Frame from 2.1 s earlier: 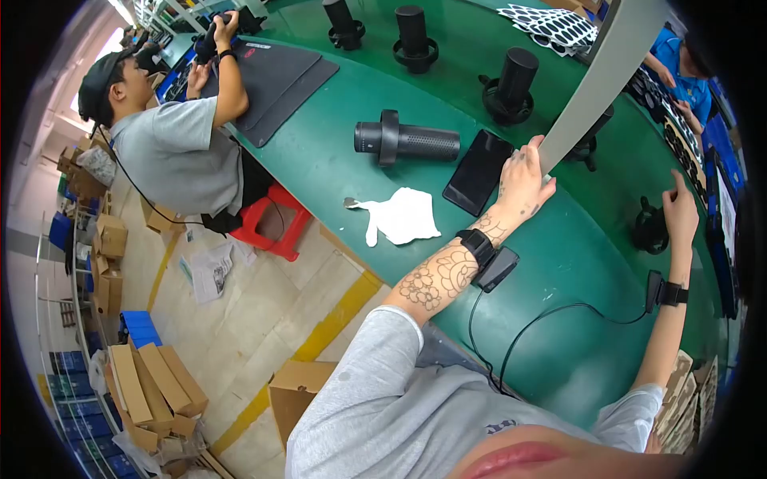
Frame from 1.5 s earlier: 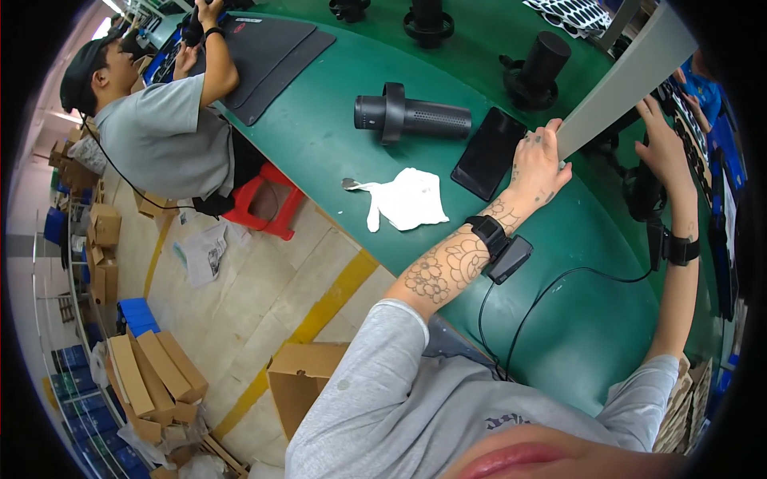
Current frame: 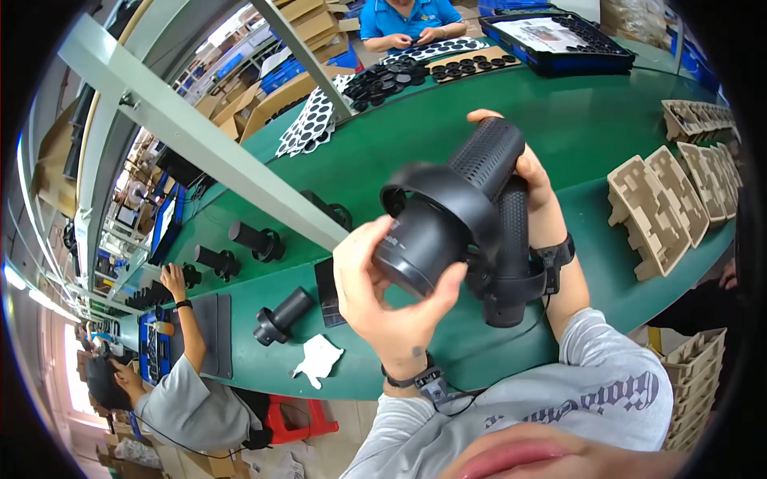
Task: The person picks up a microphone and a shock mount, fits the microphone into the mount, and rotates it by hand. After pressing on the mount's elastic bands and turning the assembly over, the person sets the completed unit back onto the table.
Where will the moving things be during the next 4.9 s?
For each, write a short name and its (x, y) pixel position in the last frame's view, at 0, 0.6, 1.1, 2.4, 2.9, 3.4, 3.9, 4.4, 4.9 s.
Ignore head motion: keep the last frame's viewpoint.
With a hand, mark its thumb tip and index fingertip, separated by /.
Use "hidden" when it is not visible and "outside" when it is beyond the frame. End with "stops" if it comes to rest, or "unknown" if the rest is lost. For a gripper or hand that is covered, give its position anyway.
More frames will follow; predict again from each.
black microphone with shock mount: (509, 255) (524, 263) (533, 286) (494, 218) (498, 225) (499, 234) (503, 254) (519, 241) (560, 243)
black microphone with shock mount: (453, 206) (493, 205) (502, 213) (537, 93) (527, 92) (513, 96) (550, 128) (555, 124) (491, 201)
left hand: (465, 261)/(381, 221) (500, 274)/(491, 241) (515, 301)/(539, 293) (509, 269)/(464, 212) (489, 295)/(530, 275) (516, 309)/(533, 304) (530, 326)/(541, 327) (544, 322)/(564, 323) (439, 251)/(452, 250)
right hand: (518, 166)/(467, 111) (535, 120)/(465, 108) (543, 129)/(461, 114) (577, 112)/(520, 103) (575, 107)/(507, 99) (561, 102)/(495, 103) (526, 129)/(479, 121) (531, 131)/(491, 119) (507, 198)/(503, 152)

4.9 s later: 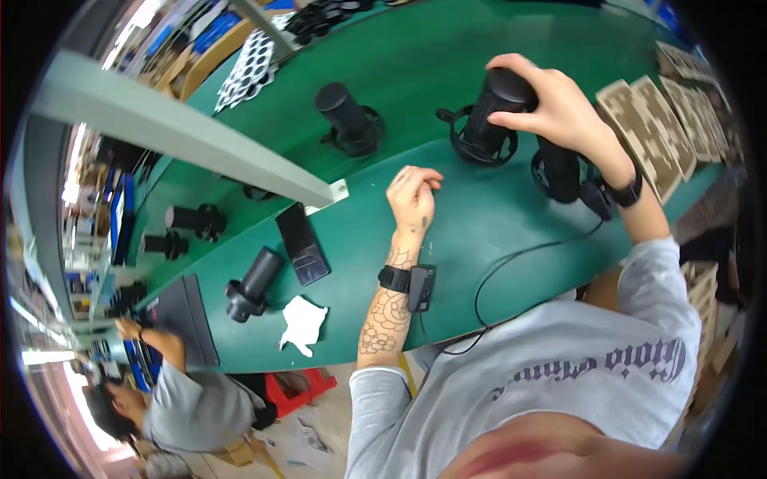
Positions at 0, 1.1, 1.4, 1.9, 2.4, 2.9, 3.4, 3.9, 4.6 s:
black microphone with shock mount: (560, 168) (597, 168) (581, 172) hidden hidden hidden hidden hidden hidden
black microphone with shock mount: (491, 117) (513, 123) (513, 123) (513, 123) (513, 123) hidden hidden hidden hidden
black microphone with shock mount: (349, 119) (349, 119) (349, 119) (338, 139) (358, 135) (502, 212) (538, 188) (550, 168) (564, 177)
black microphone with shock mount: (255, 192) (255, 192) (255, 192) (255, 192) (287, 68) (434, 111) (463, 111) (481, 106) (486, 124)
left hand: (421, 180)/(436, 178) (448, 177)/(464, 145) (432, 173)/(440, 173) (445, 174)/(450, 175) (374, 169)/(386, 160) (491, 298)/(250, 204) (494, 220)/(376, 191) (482, 229)/(503, 206) (520, 247)/(552, 255)
right hand: (503, 115)/(496, 65) (622, 151)/(626, 119) (374, 104)/(369, 69) (281, 137)/(244, 130) (360, 63)/(360, 8) (517, 64)/outside (519, 39)/outside (518, 23)/outside (520, 33)/(411, 9)

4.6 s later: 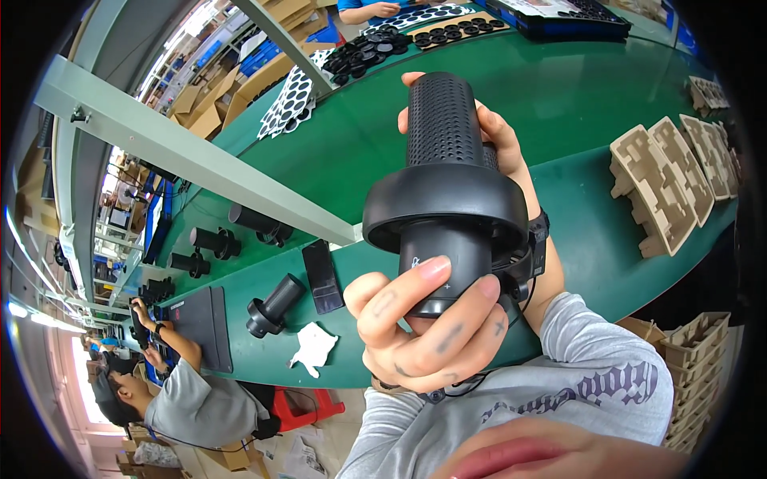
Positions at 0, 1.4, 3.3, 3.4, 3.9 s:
black microphone with shock mount: (506, 245) (456, 187) (469, 219) (469, 220) (563, 165)
black microphone with shock mount: (445, 198) (452, 45) (470, 76) (481, 83) (508, 115)
left hand: (481, 303)/(504, 312) (478, 260)/(385, 207) (509, 310)/(500, 331) (506, 311)/(495, 334) (437, 248)/(443, 254)
right hand: (493, 100)/(408, 77) (512, 69)/(457, 78) (491, 67)/(431, 65) (490, 66)/(430, 66) (557, 115)/(555, 48)

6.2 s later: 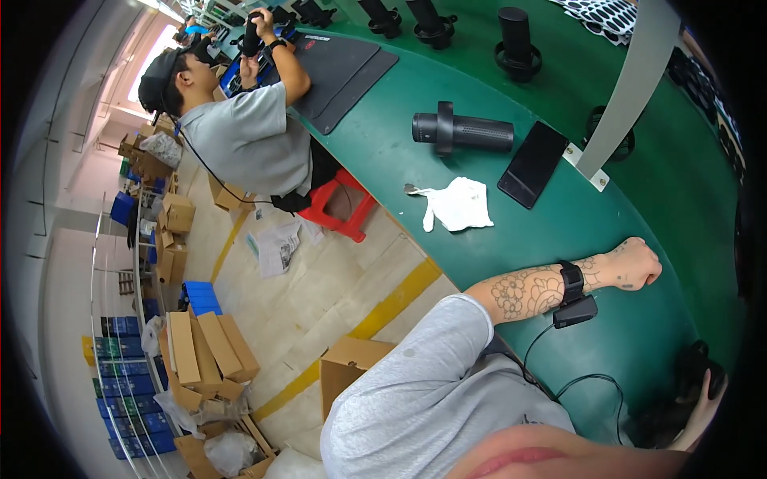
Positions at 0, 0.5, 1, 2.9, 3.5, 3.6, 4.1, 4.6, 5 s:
black microphone with shock mount: (609, 132) (609, 132) (609, 132) (709, 227) (694, 379) (694, 388) (691, 406) stops
left hand: (641, 277)/(644, 282) (641, 275)/(644, 281) (640, 275)/(644, 282) (643, 275)/(647, 280) (689, 379)/(734, 293) (683, 374)/(730, 316) (677, 374)/(708, 385) (667, 404)/(674, 416) (680, 390)/(687, 409)

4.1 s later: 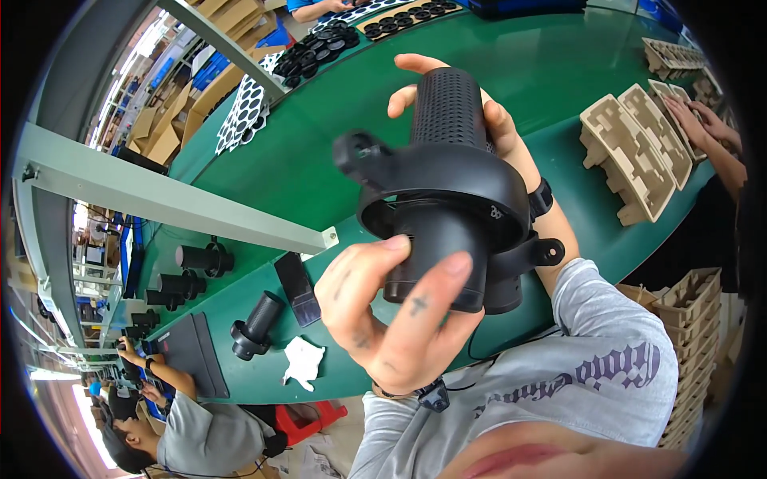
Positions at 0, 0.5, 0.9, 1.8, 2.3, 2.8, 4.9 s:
black microphone with shock mount: (506, 257) (513, 261) (509, 259) (457, 180) (477, 183) (464, 212) hidden
black microphone with shock mount: (443, 192) (451, 198) (447, 188) (436, 33) (440, 26) (429, 52) hidden
left hand: (461, 270)/(453, 256) (489, 293)/(506, 289) (475, 275)/(497, 274) (452, 268)/(445, 231) (494, 293)/(529, 277) (497, 308)/(511, 312) (458, 206)/(465, 198)
right hand: (515, 107)/(397, 59) (511, 103)/(400, 72) (503, 81)/(407, 60) (521, 41)/(459, 41) (530, 42)/(451, 40) (503, 48)/(431, 40) unknown

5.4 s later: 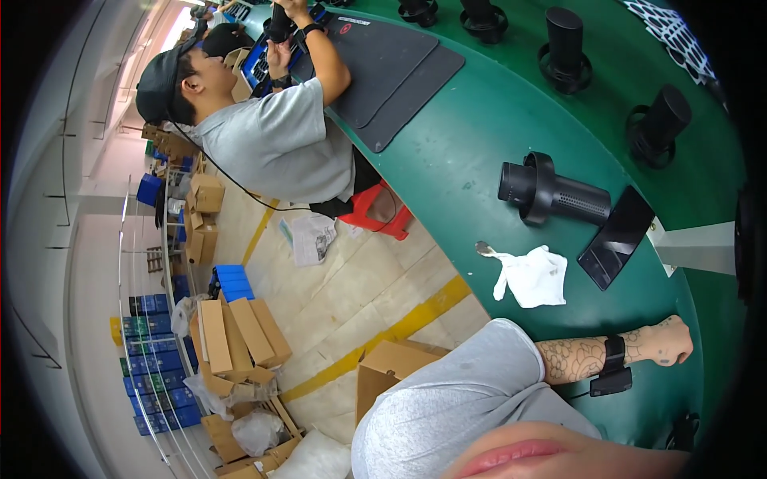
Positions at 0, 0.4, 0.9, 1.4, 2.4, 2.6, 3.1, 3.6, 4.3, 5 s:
black microphone with shock mount: (657, 125) (657, 125) (657, 125) (657, 125) (657, 125) (657, 125) (657, 125) (692, 185) (671, 398) (654, 433)
black microphone with shock mount: (564, 50) (564, 50) (564, 50) (564, 50) (564, 50) (564, 50) (564, 50) (642, 108) hidden (682, 390)
left hand: (670, 355)/(674, 361) (666, 357)/(673, 363) (670, 339)/(683, 345) (682, 413)/(708, 380) (679, 344)/(685, 344) (673, 360)/(677, 358) (680, 368)/(681, 366) (678, 368)/(678, 363) (681, 361)/(687, 352) (653, 422)/(689, 385)

